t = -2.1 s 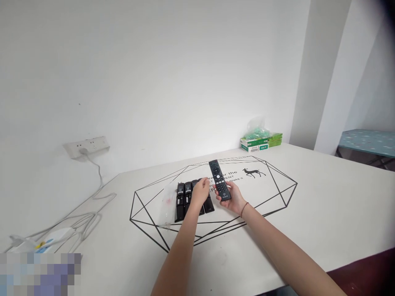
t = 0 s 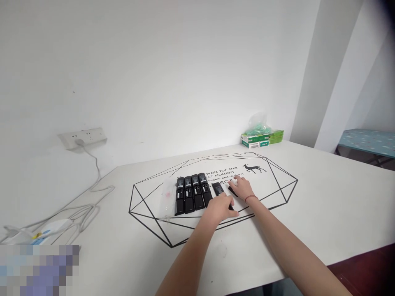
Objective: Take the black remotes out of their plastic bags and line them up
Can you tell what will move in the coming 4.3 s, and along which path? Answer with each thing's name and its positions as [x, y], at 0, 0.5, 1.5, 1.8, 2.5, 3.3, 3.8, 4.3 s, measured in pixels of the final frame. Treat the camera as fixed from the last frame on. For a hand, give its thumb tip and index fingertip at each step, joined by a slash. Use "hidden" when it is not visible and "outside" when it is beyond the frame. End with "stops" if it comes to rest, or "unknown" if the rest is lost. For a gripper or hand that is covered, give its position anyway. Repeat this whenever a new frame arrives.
black remote control: [222, 195] [212, 185] [213, 187] [213, 188] [213, 188] [212, 188] [211, 185] [200, 174]
black battery cover: [233, 191] [226, 190] [218, 197] [217, 198] [217, 198] [216, 198] hidden hidden
left hand: [235, 210]/[233, 206] [218, 193]/[216, 191] [205, 193]/[208, 193] [207, 195]/[208, 193] [208, 197]/[209, 195] [207, 197]/[208, 194] [205, 196]/[207, 193] [205, 185]/[202, 176]
right hand: [231, 182]/[233, 179] [227, 196]/[222, 191] [221, 203]/[215, 194] [223, 192]/[222, 193] [225, 192]/[225, 194] [218, 204]/[216, 193] [212, 188]/[215, 189] [209, 188]/[208, 182]

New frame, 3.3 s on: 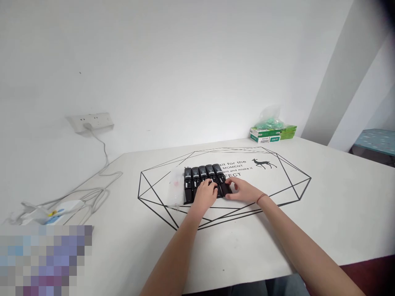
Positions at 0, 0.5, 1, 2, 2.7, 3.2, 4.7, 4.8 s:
black remote control: [222, 179] [219, 177] [211, 165] [207, 172] [202, 186] [200, 192] [191, 176] [196, 171]
clear plastic bag: [176, 187] [176, 187] [176, 187] [175, 187] [162, 175] [165, 173] [181, 163] [189, 159]
left hand: [216, 188]/[217, 185] [214, 186]/[215, 184] [215, 176]/[212, 167] [176, 183]/[170, 182] [156, 171]/[158, 170] [158, 171]/[160, 170] [184, 163]/[195, 166] [193, 165]/[202, 168]
right hand: [227, 195]/[225, 184] [221, 179]/[223, 180] [220, 179]/[217, 173] [215, 190]/[213, 186] [205, 191]/[206, 196] [202, 198]/[203, 202] [201, 196]/[203, 180] [204, 192]/[207, 175]

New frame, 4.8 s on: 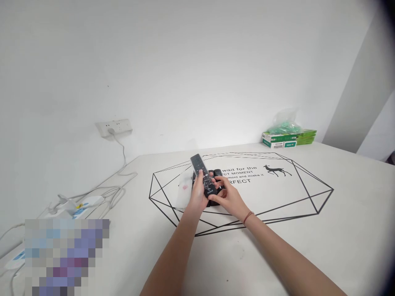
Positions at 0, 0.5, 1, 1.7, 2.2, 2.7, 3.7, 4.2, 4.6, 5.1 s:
black remote control: [204, 176] [204, 182] [207, 176] [206, 170] [212, 169] [213, 171] [215, 168] [214, 169] [218, 167] [226, 168]
clear plastic bag: [197, 164] [200, 174] [206, 176] [207, 172] [214, 173] [214, 175] [216, 174] [214, 172] [218, 167] [226, 168]
left hand: [201, 169]/[210, 173] [204, 173]/[214, 177] [207, 173]/[217, 178] [215, 175]/[217, 174] [225, 187]/[226, 175] [219, 186]/[223, 181] [220, 192]/[222, 177] [219, 191]/[222, 180] [219, 186]/[222, 180] [218, 178]/[221, 173]
right hand: [211, 197]/[214, 180] [214, 206]/[208, 183] [217, 196]/[212, 183] [221, 191]/[217, 182] [225, 186]/[219, 175] [225, 189]/[219, 176] [227, 190]/[220, 179] [227, 187]/[219, 178] [229, 186]/[221, 180] [230, 184]/[223, 178]

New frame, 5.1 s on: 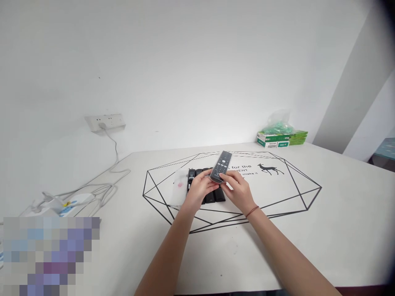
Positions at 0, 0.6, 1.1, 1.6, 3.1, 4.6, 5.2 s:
black remote control: [221, 166] [211, 165] [221, 168] [251, 172] [243, 172] stops
black remote control: [219, 192] [219, 192] [219, 192] [219, 192] [219, 185] [212, 172] [210, 173]
clear plastic bag: [221, 166] [210, 165] [221, 168] [251, 172] [243, 172] stops
left hand: [214, 175]/[216, 171] [215, 176]/[216, 172] [213, 175]/[209, 171] [215, 178]/[217, 177] [206, 181]/[209, 180] [217, 182]/[215, 172] [215, 180]/[213, 175]
right hand: [225, 182]/[218, 176] [221, 178]/[219, 174] [232, 176]/[231, 172] [250, 176]/[252, 173] [222, 208]/[220, 192] [220, 186]/[219, 180] [216, 186]/[214, 182]

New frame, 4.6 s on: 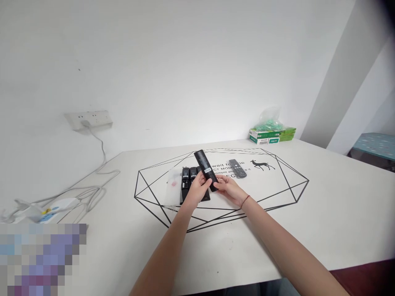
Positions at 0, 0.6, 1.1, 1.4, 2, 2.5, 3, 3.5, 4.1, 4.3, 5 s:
black remote control: [206, 170] [204, 171] [209, 173] [208, 178] [202, 187] [196, 194] [196, 188] [197, 182] [189, 182] [194, 171] [208, 163]
clear plastic bag: [173, 187] [173, 187] [173, 187] [173, 187] [165, 181] [164, 176] [173, 170] [182, 167] [181, 167] [192, 165] [207, 164]
left hand: [212, 179]/[209, 170] [210, 178]/[207, 173] [196, 174]/[197, 174] [175, 185]/[169, 186] [155, 172]/[157, 171] [157, 171]/[159, 170] [172, 166]/[169, 165] [193, 167]/[194, 165] [185, 167]/[193, 169] [195, 169]/[200, 170] [213, 177]/[216, 177]
right hand: [215, 183]/[214, 177] [211, 184]/[208, 179] [212, 187]/[210, 186] [213, 187]/[211, 192] [207, 187]/[203, 196] [202, 193]/[199, 203] [205, 189]/[200, 200] [208, 182]/[203, 197] [201, 203]/[196, 191] [206, 190]/[205, 177] [217, 181]/[212, 173]

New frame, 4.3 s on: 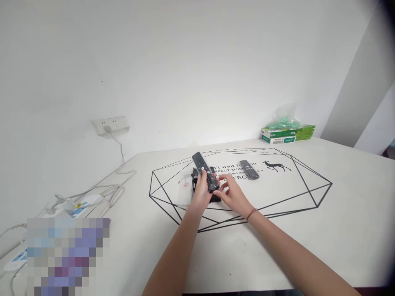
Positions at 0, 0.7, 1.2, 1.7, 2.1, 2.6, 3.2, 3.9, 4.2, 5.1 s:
black remote control: [206, 172] [218, 164] [221, 158] [224, 160] [223, 159] [222, 162] [225, 163] [221, 167] [221, 166] [243, 169]
clear plastic bag: [202, 166] [218, 165] [222, 161] [225, 165] [223, 162] [222, 163] [226, 163] [221, 167] [221, 166] [243, 169]
left hand: [205, 169]/[210, 171] [224, 178]/[227, 178] [227, 182]/[224, 172] [224, 182]/[224, 171] [225, 181]/[224, 169] [222, 182]/[224, 170] [217, 178]/[222, 169] [218, 175]/[221, 171] [217, 175]/[217, 173] [221, 179]/[223, 175]
right hand: [217, 191]/[216, 178] [228, 181]/[223, 174] [229, 178]/[227, 164] [229, 183]/[224, 170] [231, 181]/[223, 169] [232, 181]/[223, 169] [233, 178]/[224, 169] [229, 178]/[223, 171] [225, 179]/[220, 177] [249, 175]/[242, 173]

